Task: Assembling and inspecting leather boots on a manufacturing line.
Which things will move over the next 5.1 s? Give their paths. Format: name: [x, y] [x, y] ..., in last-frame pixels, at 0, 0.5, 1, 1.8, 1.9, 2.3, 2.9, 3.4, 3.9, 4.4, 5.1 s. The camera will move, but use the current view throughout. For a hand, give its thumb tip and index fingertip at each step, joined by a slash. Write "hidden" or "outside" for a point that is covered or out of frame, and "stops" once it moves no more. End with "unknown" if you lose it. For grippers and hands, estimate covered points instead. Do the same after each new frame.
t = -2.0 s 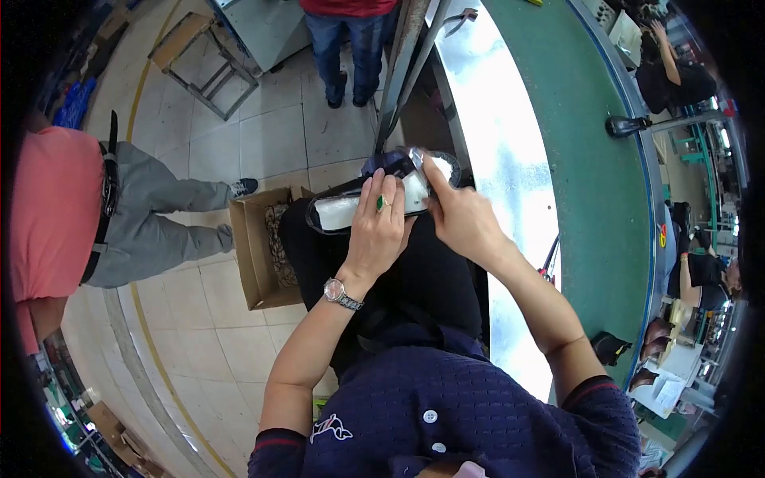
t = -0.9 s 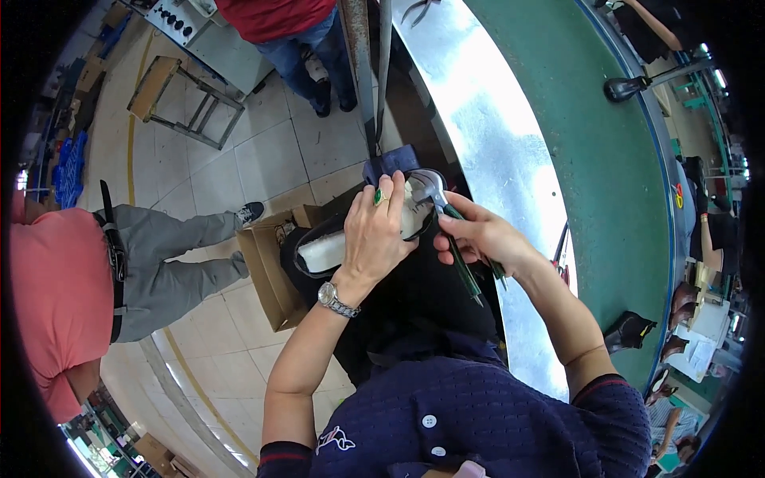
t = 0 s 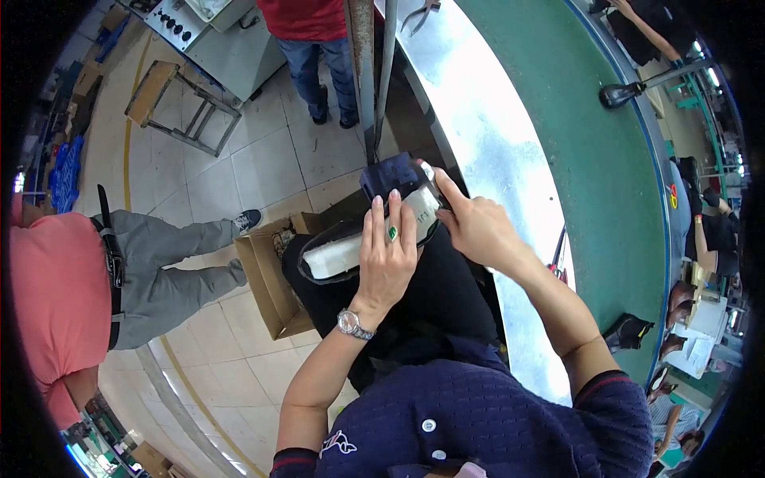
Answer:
black leather ankle boot with white insole: [366, 239] [367, 237] [366, 237] [371, 235] [372, 235] [368, 233] [363, 233] [364, 237] [369, 245] [356, 284] [366, 280]
green-handled lasting pliers: [447, 201] [439, 204] [432, 195] [426, 240] [411, 206] [400, 232] [394, 232] [367, 248] [405, 196] [374, 322] [377, 328]
left hand: [410, 243]/[402, 204] [416, 235]/[411, 216] [412, 238]/[388, 203] [367, 257]/[358, 223] [369, 258]/[361, 224] [370, 258]/[359, 225] [341, 252]/[330, 219] [343, 266]/[334, 235] [345, 274]/[335, 245] [319, 296]/[345, 267] [329, 296]/[347, 267]
right hand: [445, 212]/[442, 169] [435, 217]/[433, 168] [434, 225]/[424, 176] [435, 259]/[409, 209] [414, 245]/[390, 187] [412, 245]/[393, 193] [405, 247]/[383, 194] [374, 262]/[360, 203] [408, 208]/[393, 157] [397, 335]/[350, 310] [402, 328]/[347, 320]

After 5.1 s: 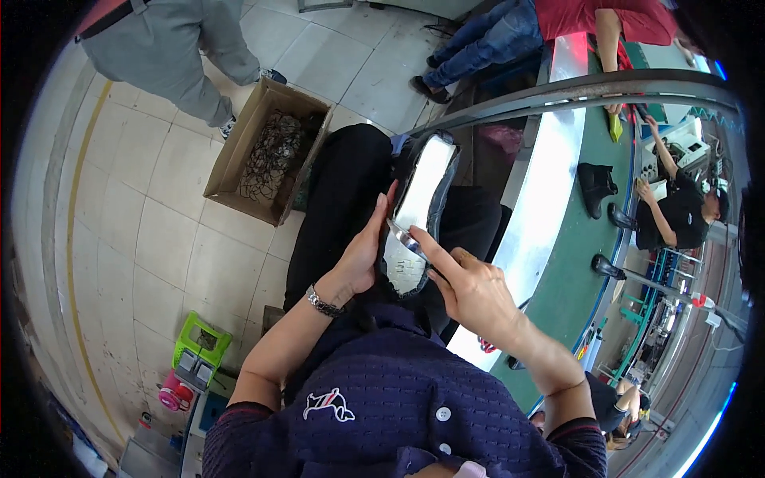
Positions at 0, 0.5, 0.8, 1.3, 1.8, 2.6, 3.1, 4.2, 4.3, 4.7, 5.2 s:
green-handled lasting pliers: [428, 258] [432, 260] [464, 168] [455, 166] [445, 189] [417, 259] [431, 227] [428, 272] [423, 277] [419, 278] [448, 270]
left hand: [380, 197]/[401, 189] [411, 186]/[404, 164] [410, 193]/[397, 168] [409, 193]/[400, 165] [411, 195]/[402, 165] [368, 192]/[394, 183] [399, 226]/[395, 185] [353, 212]/[387, 194] [351, 212]/[387, 199] [373, 221]/[387, 197] [386, 234]/[388, 194]
right hand: [442, 275]/[415, 230] [433, 280]/[421, 232] [473, 202]/[450, 127] [461, 177]/[442, 119] [446, 211]/[431, 156] [448, 270]/[403, 231] [436, 238]/[420, 180] [439, 295]/[421, 246] [429, 302]/[414, 257] [425, 296]/[417, 248] [455, 288]/[448, 235]

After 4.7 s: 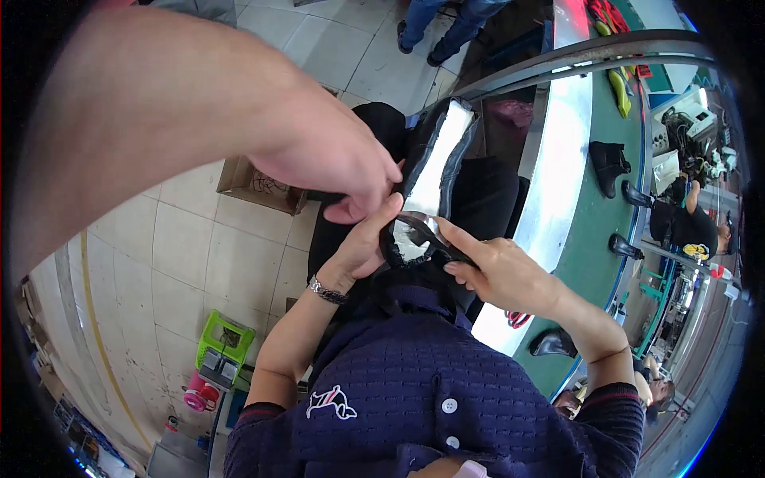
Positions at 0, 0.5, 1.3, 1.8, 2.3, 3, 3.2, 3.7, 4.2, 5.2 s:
black leather ankle boot with white insole: [427, 182] [431, 183] [424, 183] [417, 179] [411, 188] [380, 216] [334, 237] [431, 245] [442, 258] [544, 217]
green-handled lasting pliers: [445, 244] [473, 230] [431, 217] [424, 221] [469, 179] [533, 232] stops
left hand: [393, 193]/[405, 171] [408, 205]/[405, 168] [392, 222]/[404, 197] [384, 231]/[399, 230] [410, 171]/[414, 185] [383, 284]/[347, 189] [345, 309]/[314, 229] [409, 291]/[397, 197] [454, 243]/[438, 219] [573, 233]/[541, 122]
right hand: [451, 265]/[440, 216] [481, 255]/[471, 199] [455, 234]/[411, 181] [436, 235]/[408, 178] [456, 196]/[464, 148] [523, 243]/[537, 219] [540, 255]/[538, 188] [475, 283]/[473, 202] [463, 289]/[454, 218] [518, 283]/[551, 206]

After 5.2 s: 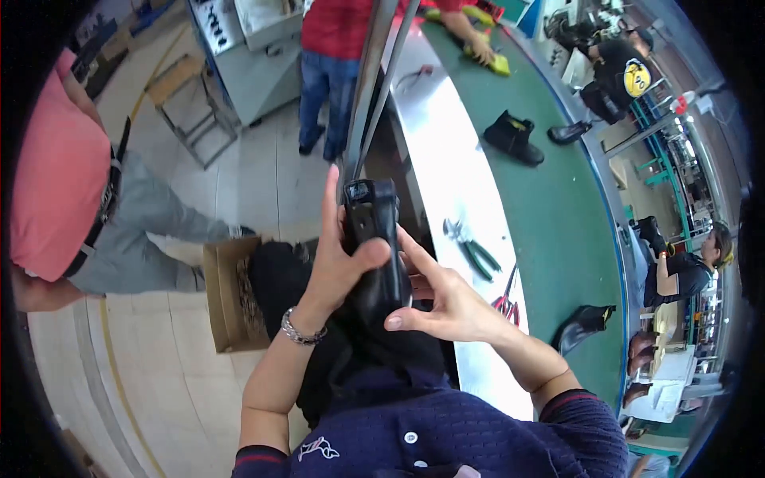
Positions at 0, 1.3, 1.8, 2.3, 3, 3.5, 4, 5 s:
black leather ankle boot with white insole: [378, 251] [418, 265] [440, 310] [413, 306] [380, 314] [362, 287] [359, 196] [342, 220]
left hand: [388, 251]/[337, 170] [400, 251]/[338, 166] [398, 321]/[416, 261] [399, 328]/[400, 256] [372, 305]/[362, 279] [353, 327]/[336, 259] [318, 234]/[313, 174] [246, 209]/[288, 210]
right hand: [388, 323]/[399, 229] [441, 344]/[439, 294] [431, 364]/[439, 308] [485, 283]/[449, 269] [392, 295]/[381, 263] [372, 258]/[363, 230] [427, 163]/[403, 168] [400, 191]/[388, 194]

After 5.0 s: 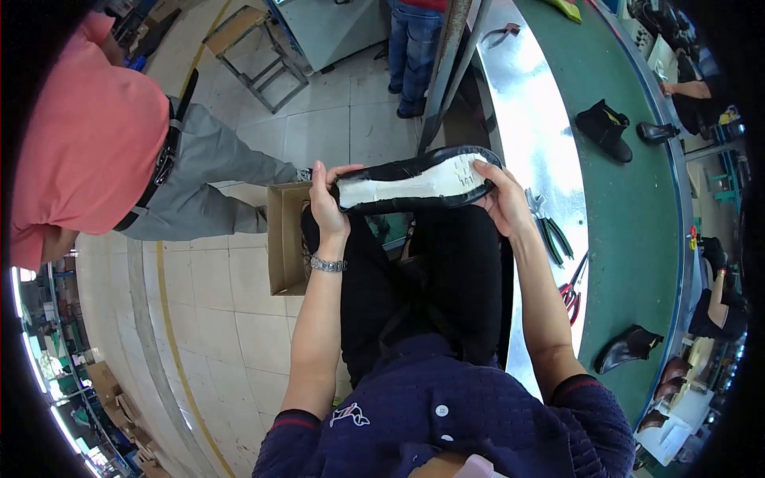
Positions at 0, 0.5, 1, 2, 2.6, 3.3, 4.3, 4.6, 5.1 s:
black leather ankle boot with white insole: [416, 183] [416, 176] [398, 162] [399, 175] [391, 157] [394, 172] [421, 178] stops
green-handled lasting pliers: [547, 226] [542, 225] [529, 154] [377, 74] [381, 50] [393, 61] [470, 196] [470, 199] [474, 184]
left hand: [313, 164]/[359, 168] [374, 159]/[368, 175] [377, 108]/[413, 134] [357, 131]/[371, 142] [359, 101]/[384, 119] [380, 111]/[404, 124] [433, 160]/[426, 159] [434, 155]/[423, 163] [433, 210]/[416, 139]
right hand: [479, 160]/[466, 161] [537, 235]/[548, 217] [555, 143]/[539, 138] [407, 48]/[392, 72] [389, 33]/[384, 60] [403, 44]/[398, 69] [468, 202]/[447, 199] [458, 197]/[451, 197] [470, 198]/[463, 165]

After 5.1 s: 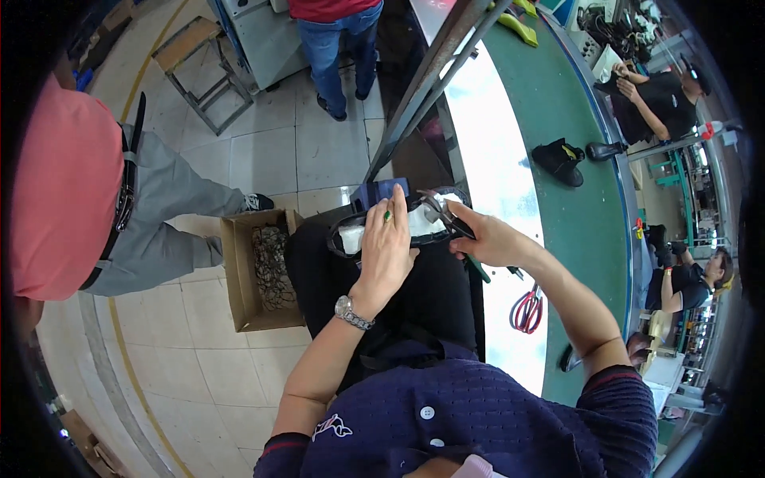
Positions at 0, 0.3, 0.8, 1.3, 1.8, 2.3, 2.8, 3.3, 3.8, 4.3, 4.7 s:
green-handled lasting pliers: [457, 229] [452, 232] [451, 241] [456, 238] [458, 210] [457, 218] [463, 206] [435, 227] [430, 211] [464, 220] [496, 215]
left hand: [411, 249]/[398, 185] [416, 250]/[399, 189] [412, 255]/[408, 208] [415, 252]/[413, 215] [413, 247]/[409, 211] [411, 245]/[411, 213] [417, 245]/[413, 221] [384, 247]/[385, 206] [388, 255]/[384, 228] [388, 250]/[397, 201] [393, 251]/[419, 200]
right hand: [450, 240]/[440, 207] [448, 247]/[439, 202] [449, 258]/[443, 212] [469, 255]/[449, 216] [455, 225]/[446, 175] [448, 232]/[451, 194] [450, 220]/[470, 172] [439, 239]/[426, 193] [424, 238]/[444, 182] [461, 226]/[459, 185] [487, 229]/[494, 189]

